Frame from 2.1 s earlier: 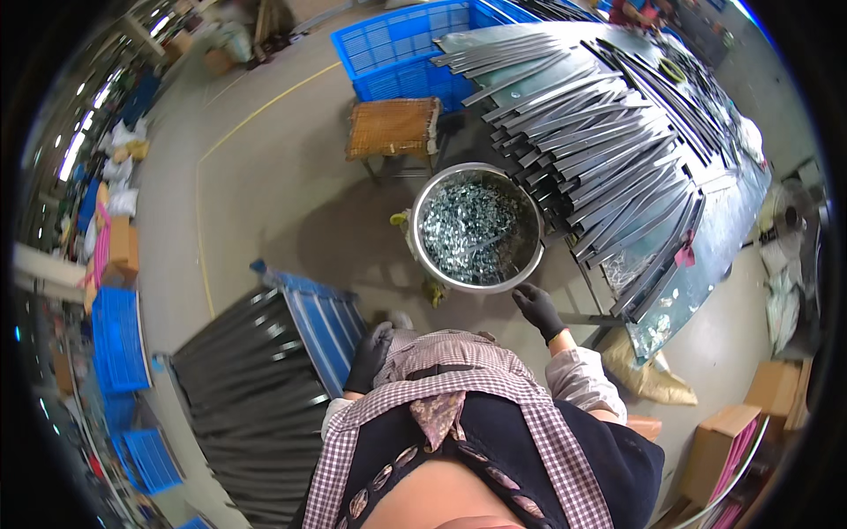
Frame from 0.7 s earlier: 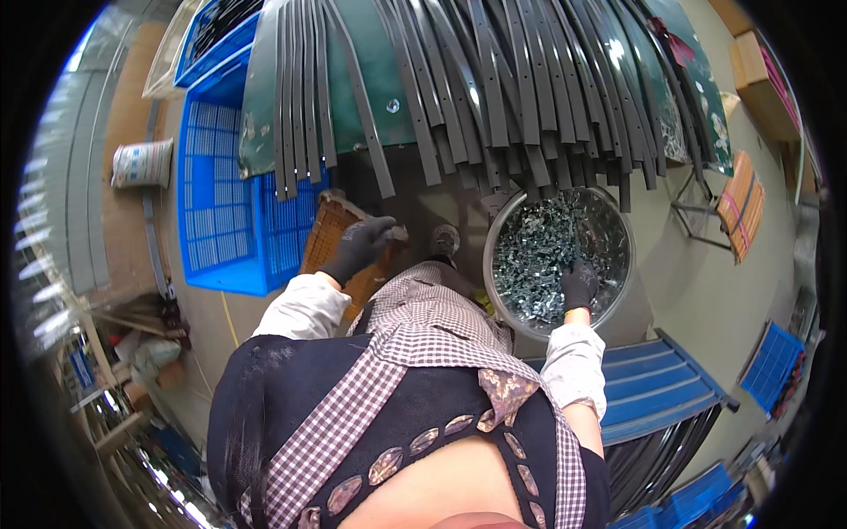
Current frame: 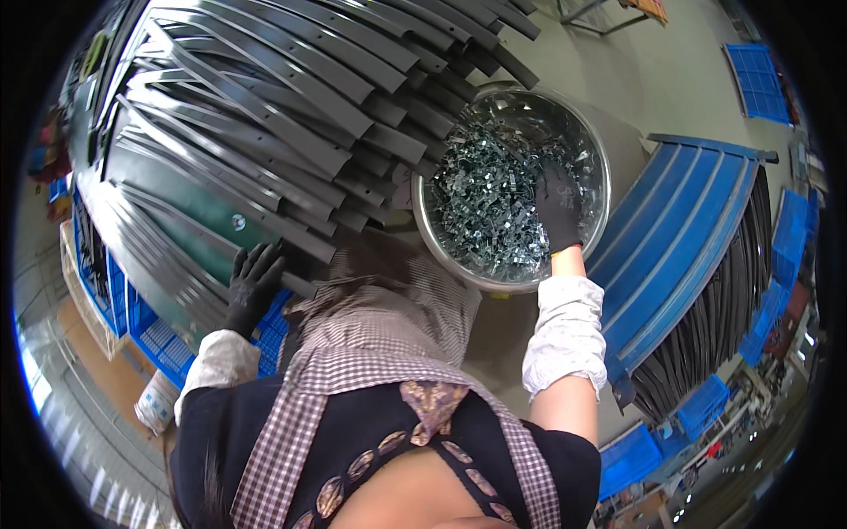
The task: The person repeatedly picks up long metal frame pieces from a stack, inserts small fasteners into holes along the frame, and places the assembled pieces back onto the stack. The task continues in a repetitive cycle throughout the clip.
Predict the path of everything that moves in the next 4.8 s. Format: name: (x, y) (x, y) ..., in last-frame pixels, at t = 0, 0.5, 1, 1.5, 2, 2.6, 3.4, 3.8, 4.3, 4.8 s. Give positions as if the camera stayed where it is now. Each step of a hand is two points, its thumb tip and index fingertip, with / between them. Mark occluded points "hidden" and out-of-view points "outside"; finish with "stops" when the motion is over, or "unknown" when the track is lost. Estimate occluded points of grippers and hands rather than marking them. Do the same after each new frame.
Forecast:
long gray metal frame strip: (199, 230) (210, 233) (208, 240) (211, 235) (216, 243) (226, 242) (191, 269) (197, 272) stops
long gray metal frame strip: hidden hidden (234, 174) (234, 174) (234, 174) (234, 174) (234, 174) (217, 192) (213, 238) (226, 247)
small metal hand tool: hidden hidden hidden (382, 278) (367, 263) (350, 275) (519, 217) (525, 215) (547, 237) (326, 295)
left hand: (275, 280)/(282, 260) (274, 252)/(278, 238) (297, 236)/(298, 220) (298, 231)/(298, 218) (298, 244)/(301, 231) (298, 248)/(302, 237) (251, 284)/(256, 260) (270, 218)/(273, 203) (261, 248)/(261, 235) (319, 325)/(322, 306)
right hand: (535, 178)/(540, 165) (537, 165)/(547, 159) (488, 227)/(504, 217) (385, 297)/(390, 286) (375, 282)/(373, 270) (352, 287)/(360, 283) (501, 225)/(519, 208) (515, 223)/(529, 213) (529, 241)/(535, 234) (321, 322)/(316, 313)

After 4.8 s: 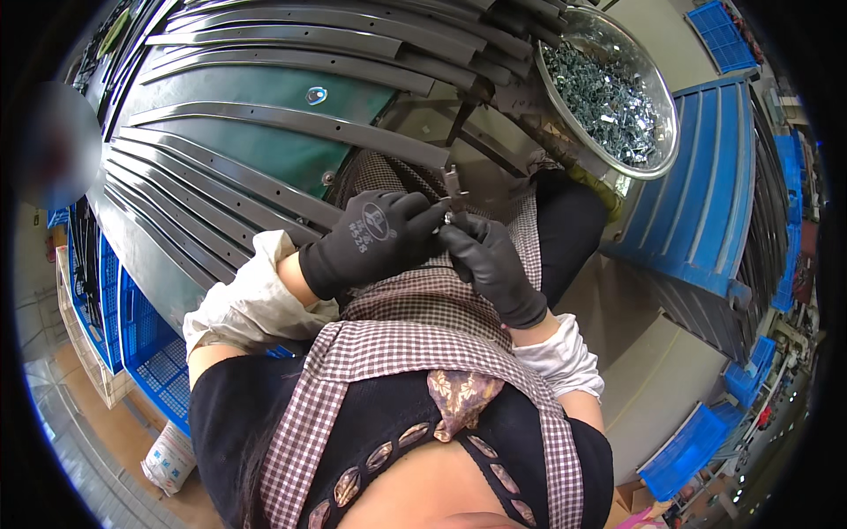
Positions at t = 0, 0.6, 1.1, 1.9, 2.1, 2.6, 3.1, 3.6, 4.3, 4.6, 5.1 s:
long gray metal frame strip: (288, 120) (288, 120) (295, 122) (300, 122) (301, 123) (295, 123) (264, 128) (201, 191) (209, 191) stops
long gray metal frame strip: (294, 60) (294, 60) (294, 60) (294, 60) (294, 60) (294, 60) (294, 60) (294, 60) (269, 116) (288, 119) (288, 119)
small metal hand tool: (454, 186) (463, 180) (453, 153) (474, 198) (466, 199) (455, 212) (560, 155) (619, 126) (499, 180) (451, 216) (425, 211)
small silver fastener: (445, 221) (451, 227) (445, 192) hidden hidden hidden hidden hidden hidden hidden hidden
left hand: (436, 250)/(445, 209) (414, 204)/(439, 169) (396, 179)/(418, 147) (396, 178)/(420, 145) (395, 180)/(419, 147) (399, 194)/(420, 166) (316, 146)/(318, 129) (242, 151)/(239, 146) (349, 158)/(348, 119) (400, 261)/(421, 237) (396, 259)/(417, 242)
right hand: (446, 233)/(430, 230) (452, 230)/(449, 194) (443, 185)/(445, 174) (489, 211)/(492, 216) (480, 210)/(485, 213) (461, 222)/(466, 224) (574, 156)/(579, 152) (615, 128)/(622, 125) (502, 197)/(507, 190) (427, 255)/(428, 246) (422, 272)/(425, 226)

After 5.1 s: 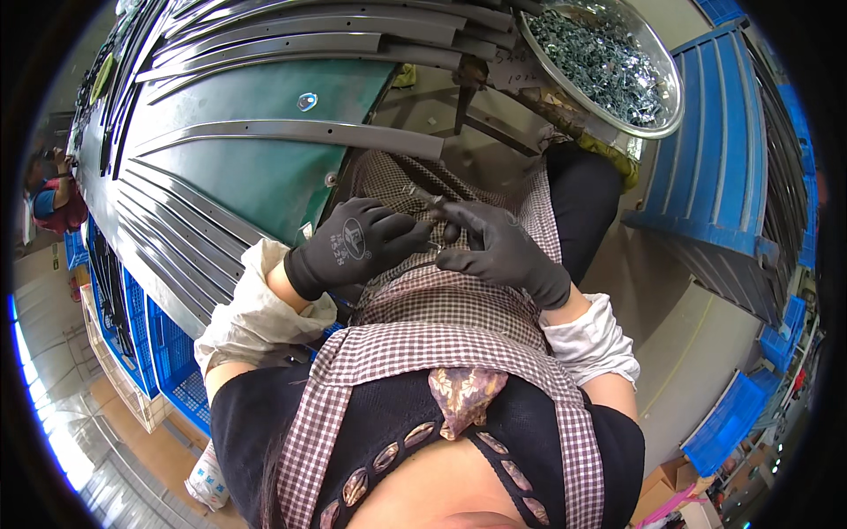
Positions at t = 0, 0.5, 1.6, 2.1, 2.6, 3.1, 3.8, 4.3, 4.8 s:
long gray metal frame strip: (281, 130) (284, 128) (286, 131) (261, 149) (230, 194) stops
long gray metal frame strip: hidden hidden (288, 60) (288, 60) (255, 55) (272, 125) (293, 110) stops
small metal hand tool: (429, 200) (452, 152) hidden hidden (604, 85) (628, 79) (452, 185) (450, 208) (439, 164)
small silver fastener: (435, 247) (461, 179) hidden hidden hidden hidden hidden hidden hidden
small silver fastener: hidden hidden hidden hidden hidden hidden hidden (445, 243) (445, 171)
left hand: (406, 252)/(425, 231) (384, 155)/(392, 115) (378, 159)/(391, 121) (349, 177)/(362, 136) (318, 67)/(316, 35) (376, 137)/(382, 109) (423, 218)/(443, 180) (409, 240)/(444, 219) (380, 152)/(392, 117)
right hand: (433, 261)/(432, 215) (465, 179)/(469, 149) (480, 178)/(489, 171) (542, 137)/(549, 133) (603, 93)/(605, 85) (613, 90)/(611, 88) (462, 224)/(448, 204) (450, 254)/(433, 209) (450, 170)/(451, 144)

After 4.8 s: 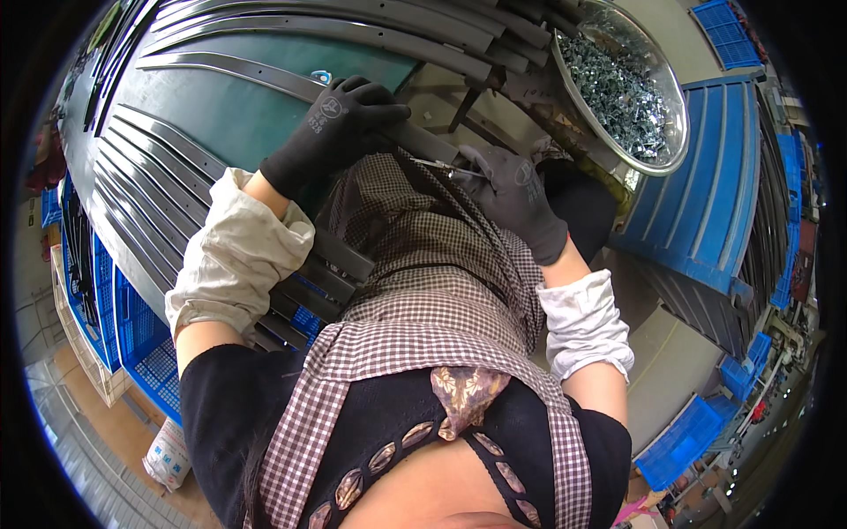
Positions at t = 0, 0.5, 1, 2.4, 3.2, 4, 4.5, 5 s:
long gray metal frame strip: (298, 86) (299, 85) (298, 87) (248, 143) stops
long gray metal frame strip: (320, 25) (320, 25) (320, 25) (286, 87) (295, 88) (295, 88) (297, 86) (301, 86)
small metal hand tool: (446, 168) (477, 169) (473, 176) (625, 114) (452, 193) (481, 163) (479, 167) (457, 119)
small silver fastener: hidden hidden hidden hidden (450, 212) (469, 192) (469, 180) (454, 163)
left hand: (385, 145)/(406, 111) (386, 142)/(404, 111) (386, 143)/(406, 110) (348, 128)/(354, 100) (449, 234)/(443, 215) (419, 170)/(441, 137) (398, 149)/(413, 116) (396, 148)/(410, 114)
right hand: (457, 176)/(462, 149) (495, 187)/(498, 182) (491, 192)/(493, 185) (615, 125)/(619, 126) (479, 233)/(466, 215) (472, 203)/(477, 170) (473, 180)/(477, 146) (462, 156)/(462, 135)

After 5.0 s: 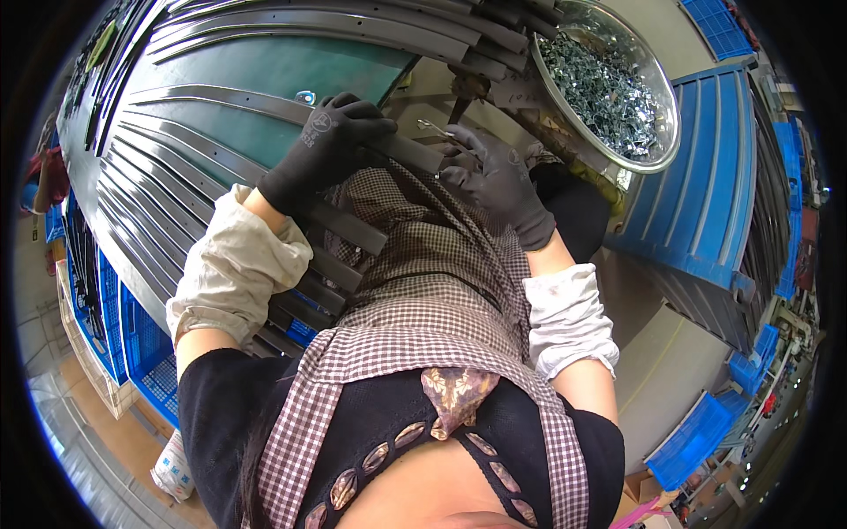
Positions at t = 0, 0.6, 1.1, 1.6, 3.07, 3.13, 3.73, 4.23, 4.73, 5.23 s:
long gray metal frame strip: (285, 108) (284, 109) (277, 112) (236, 142) stops
long gray metal frame strip: hidden (311, 24) (311, 24) (311, 24) (285, 97) (284, 96) (289, 104) stops
small metal hand tool: (438, 131) (466, 173) (448, 175) (607, 104) (636, 117) (639, 117) (474, 204) (468, 199) (462, 161) (475, 186)
small silver fastener: hidden hidden hidden hidden hidden hidden (436, 230) (447, 234) (453, 184) hidden
left hand: (380, 162)/(392, 129) (378, 156)/(393, 123) (374, 162)/(390, 128) (342, 67)/(350, 29) (353, 135)/(360, 111) (355, 136)/(360, 110) (416, 233)/(435, 203) (410, 223)/(439, 189) (389, 166)/(407, 135) (389, 163)/(408, 128)
right hand: (445, 167)/(445, 146) (487, 193)/(483, 186) (462, 191)/(465, 182) (602, 124)/(611, 108) (621, 122)/(627, 130) (628, 117)/(626, 126) (437, 247)/(434, 215) (453, 238)/(453, 210) (458, 181)/(461, 163) (494, 203)/(496, 201)

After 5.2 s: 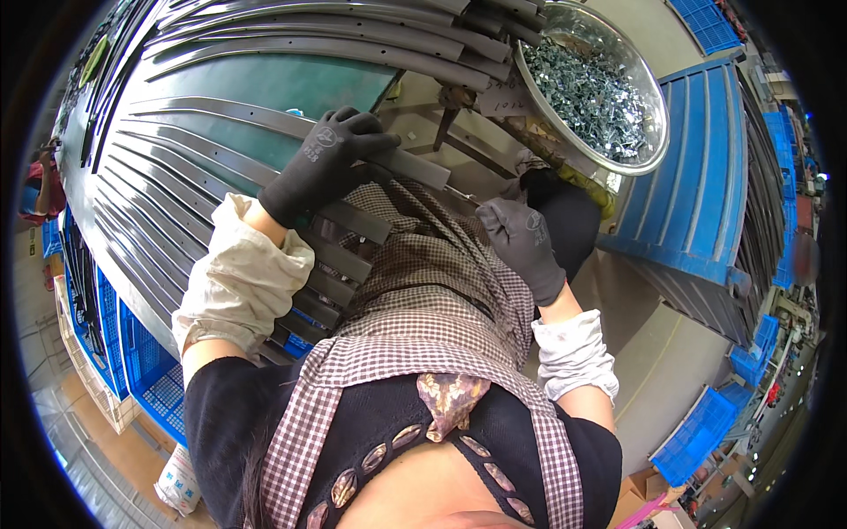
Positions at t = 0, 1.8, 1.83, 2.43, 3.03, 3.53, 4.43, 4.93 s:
long gray metal frame strip: (285, 123) (243, 148) stops
long gray metal frame strip: (324, 46) (303, 54) (303, 57) (291, 123) (291, 123) (294, 121) (295, 121) (286, 123)
small metal hand tool: (464, 197) (602, 104) (607, 106) (494, 210) (455, 226) (454, 174) (472, 199) (476, 202)
small silver fastener: hidden hidden hidden (452, 238) (450, 255) (451, 199) hidden hidden
left hand: (379, 178)/(396, 143) (363, 89)/(370, 57) (362, 93)/(369, 63) (403, 236)/(416, 187) (408, 252)/(436, 225) (380, 177)/(398, 147) (380, 171)/(395, 142) (363, 148)/(366, 132)
right hand: (484, 213)/(486, 211) (593, 117)/(603, 123) (597, 116)/(605, 123) (467, 234)/(486, 239) (453, 266)/(451, 224) (455, 196)/(453, 179) (489, 218)/(489, 214) (495, 210)/(502, 211)

